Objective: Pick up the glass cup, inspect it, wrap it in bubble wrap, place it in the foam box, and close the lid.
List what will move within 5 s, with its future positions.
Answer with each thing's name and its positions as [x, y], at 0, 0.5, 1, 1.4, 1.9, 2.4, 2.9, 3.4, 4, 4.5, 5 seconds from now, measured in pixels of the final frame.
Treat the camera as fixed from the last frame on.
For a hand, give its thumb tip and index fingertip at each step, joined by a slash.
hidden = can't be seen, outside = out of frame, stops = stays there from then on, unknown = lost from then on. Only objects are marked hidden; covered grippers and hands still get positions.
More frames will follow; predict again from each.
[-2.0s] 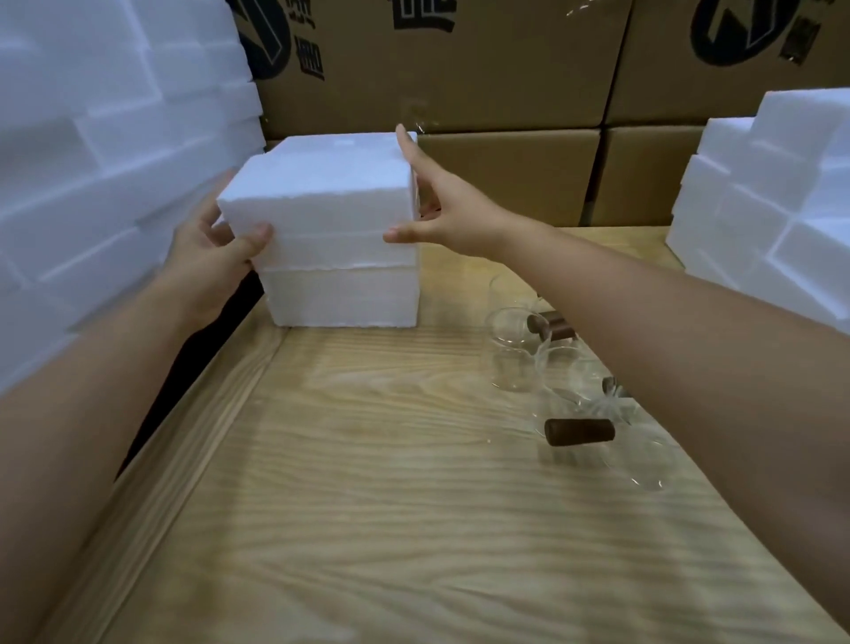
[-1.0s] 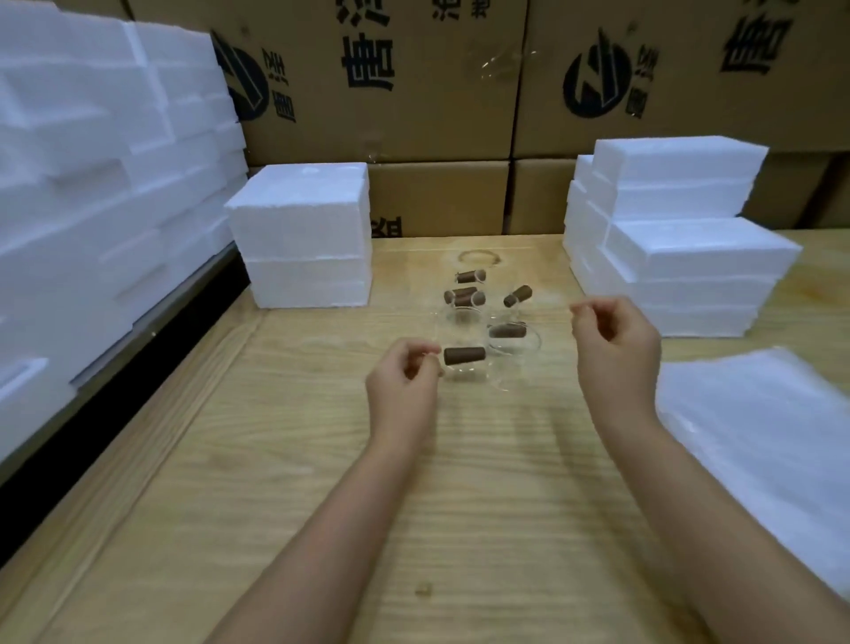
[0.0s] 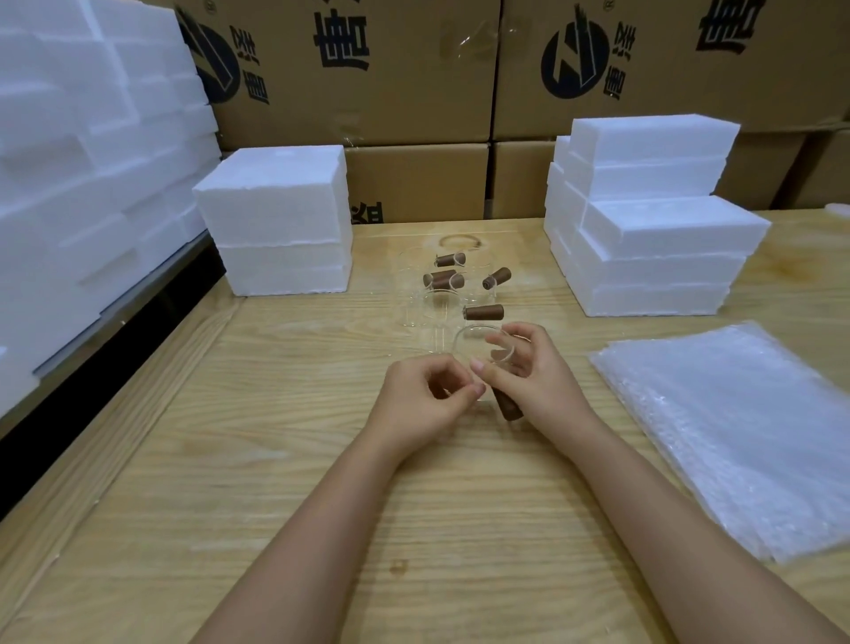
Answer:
glass cup with wooden handle: [481, 357] [460, 351] [468, 358] [466, 372] [451, 355] [453, 358] [472, 376] [451, 357] [465, 346] [478, 370] [474, 366]
left hand: [480, 387]/[474, 388] [488, 375]/[447, 328] [504, 391]/[472, 331] [491, 396]/[482, 330] [479, 387]/[457, 320] [486, 386]/[463, 322] [486, 392]/[485, 330] [489, 392]/[462, 326] [505, 409]/[442, 281] [504, 397]/[483, 329] [492, 380]/[476, 317]
right hand: [469, 364]/[492, 327] [490, 335]/[489, 351] [518, 321]/[515, 364] [450, 335]/[490, 348] [432, 389]/[451, 330] [477, 345]/[468, 324] [443, 360]/[482, 344] [454, 394]/[466, 325] [519, 332]/[514, 327] [522, 324]/[518, 356] [473, 324]/[477, 333]

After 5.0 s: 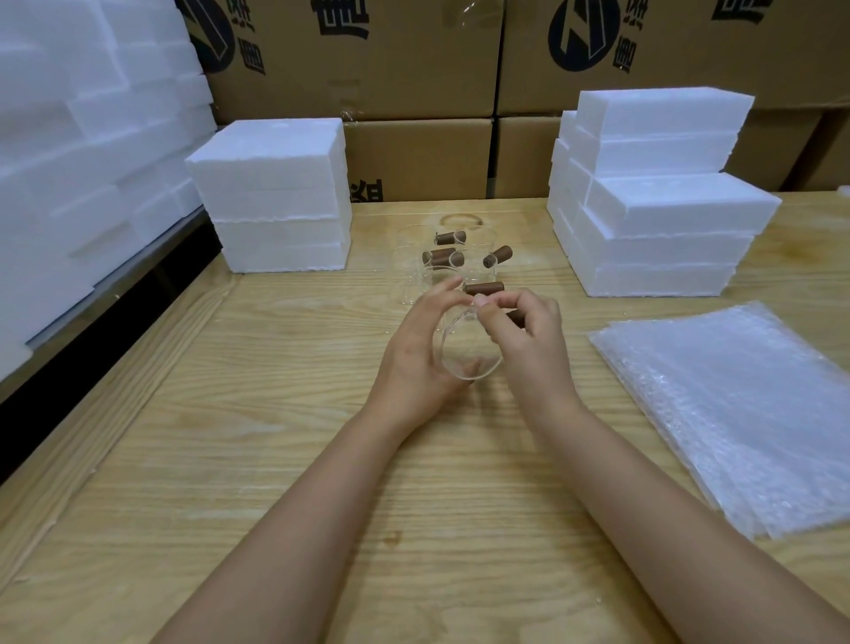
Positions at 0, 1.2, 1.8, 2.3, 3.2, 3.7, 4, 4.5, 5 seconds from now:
left hand: [489, 357]/[474, 291] [495, 373]/[481, 303] [496, 377]/[485, 304] [494, 371]/[473, 300] [490, 371]/[468, 303] [494, 370]/[474, 301] [510, 378]/[466, 313] [519, 383]/[487, 297] [510, 381]/[478, 294]
right hand: [471, 298]/[475, 308] [495, 331]/[483, 321] [432, 339]/[479, 311] [438, 325]/[468, 312] [431, 359]/[468, 315] [497, 310]/[474, 319] [530, 305]/[511, 342] [518, 303]/[521, 329] [527, 307]/[521, 328]

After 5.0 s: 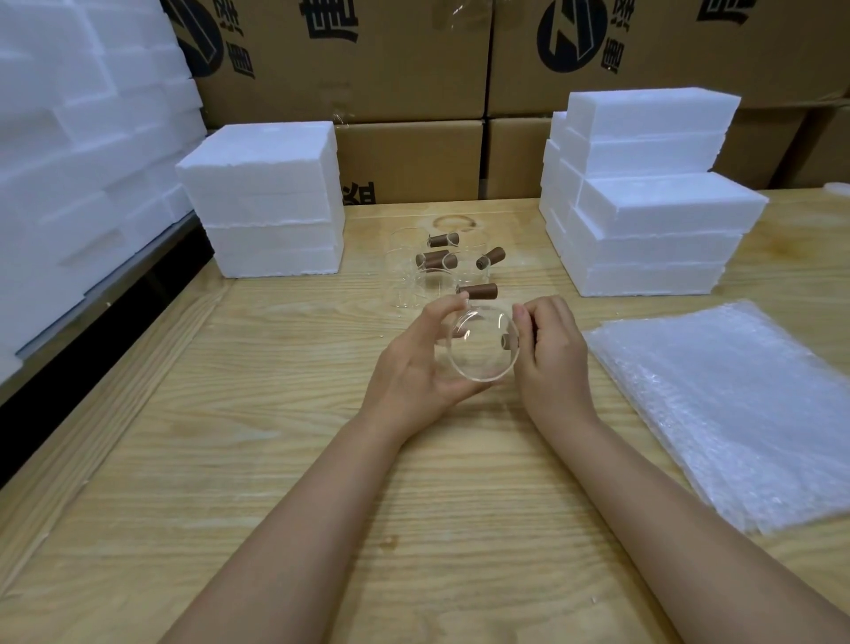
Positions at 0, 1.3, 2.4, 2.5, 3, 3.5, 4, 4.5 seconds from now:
glass cup with wooden handle: [479, 341] [474, 327] [465, 320] [467, 325] [454, 306] [464, 306] stops
left hand: [503, 383]/[470, 297] [457, 324]/[460, 307] [447, 342]/[457, 303] [454, 349]/[456, 300] [455, 324]/[456, 299] [454, 329]/[447, 293] [449, 320]/[463, 309] [450, 329]/[456, 302]
right hand: [519, 309]/[513, 329] [526, 303]/[513, 336] [466, 328]/[487, 321] [447, 336]/[484, 324] [479, 312]/[464, 310] [452, 325]/[493, 303] [481, 314]/[468, 306] [458, 313]/[489, 287]

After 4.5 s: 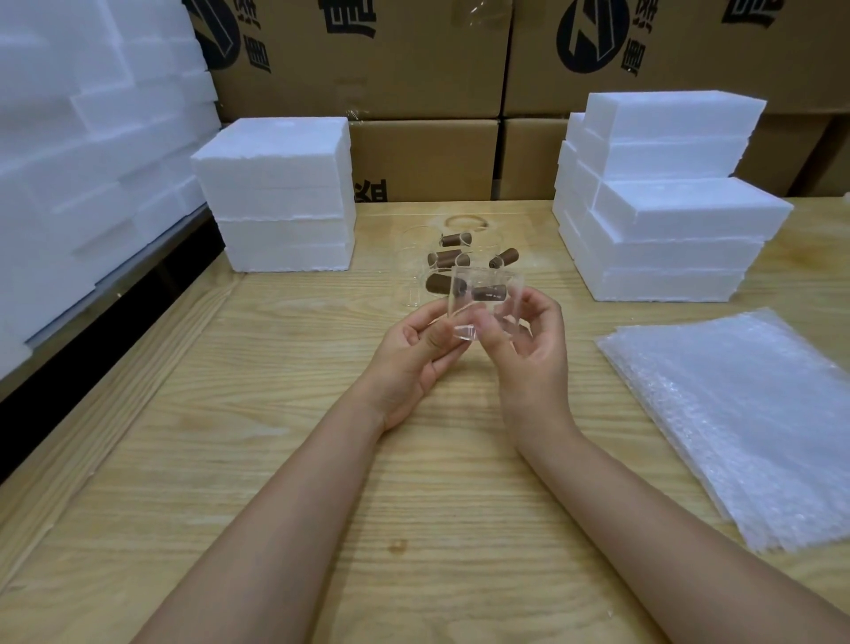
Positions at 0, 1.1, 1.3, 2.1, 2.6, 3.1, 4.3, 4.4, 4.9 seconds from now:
glass cup with wooden handle: [485, 304] [486, 306] [473, 309] [452, 327] [463, 327] [461, 337] [424, 301] [429, 305] [450, 308]
left hand: [468, 330]/[470, 303] [478, 327]/[459, 293] [469, 309]/[469, 303] [467, 335]/[456, 305] [498, 348]/[436, 299] [493, 341]/[443, 313] [449, 339]/[416, 269] [460, 343]/[413, 271] [482, 343]/[432, 275]
right hand: [474, 314]/[506, 288] [499, 302]/[484, 293] [498, 298]/[462, 303] [472, 325]/[474, 289] [542, 301]/[519, 341] [510, 301]/[514, 317] [471, 334]/[466, 319] [467, 333]/[465, 314] [515, 309]/[493, 354]

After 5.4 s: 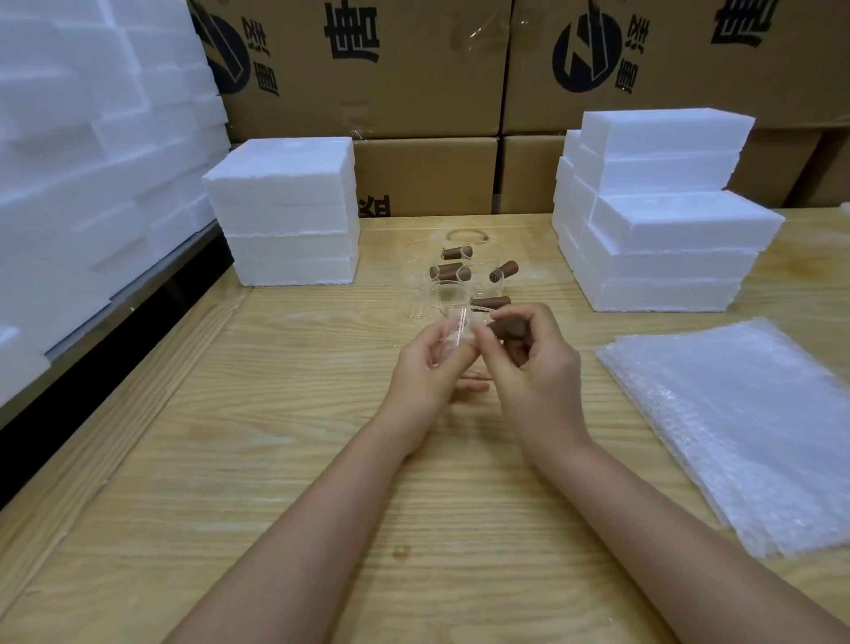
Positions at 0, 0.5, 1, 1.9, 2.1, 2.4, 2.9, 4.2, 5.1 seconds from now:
glass cup with wooden handle: [465, 341] [452, 352] [455, 332] [476, 348] [477, 347] [484, 345] [480, 352] [471, 348] [476, 365]
left hand: [481, 339]/[477, 329] [457, 337]/[483, 330] [471, 352]/[455, 304] [484, 376]/[468, 309] [484, 376]/[471, 304] [505, 386]/[479, 304] [508, 394]/[464, 329] [482, 371]/[467, 308] [508, 392]/[458, 337]
right hand: [476, 327]/[491, 324] [463, 335]/[460, 287] [494, 324]/[500, 320] [528, 315]/[510, 353] [533, 319]/[510, 353] [546, 321]/[526, 358] [529, 316]/[529, 355] [537, 321]/[531, 356] [526, 324]/[523, 363]

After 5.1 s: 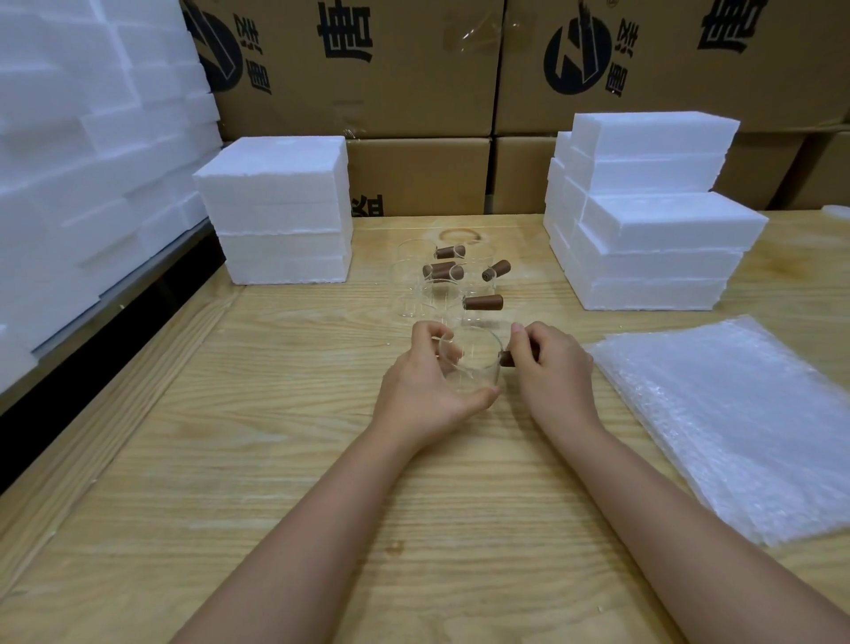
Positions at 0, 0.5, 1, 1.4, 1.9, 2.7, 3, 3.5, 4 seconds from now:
bubble wrap bag: [734, 417] [734, 417] [720, 407] hidden [541, 334] hidden [506, 317] [429, 332] [333, 333]
left hand: [500, 388]/[451, 334] [496, 386]/[444, 335] [473, 333]/[436, 296] [461, 267]/[473, 287] [521, 322]/[503, 319] [477, 286]/[476, 290] [449, 272]/[447, 258] [407, 218]/[408, 227] [280, 227]/[286, 224]
right hand: [518, 321]/[515, 360] [584, 308]/[620, 302] [708, 294]/[706, 308] [568, 297]/[580, 281] [520, 338]/[522, 328] [560, 276]/[549, 282] [541, 291]/[527, 257] [468, 332]/[441, 334] [499, 344]/[495, 324]

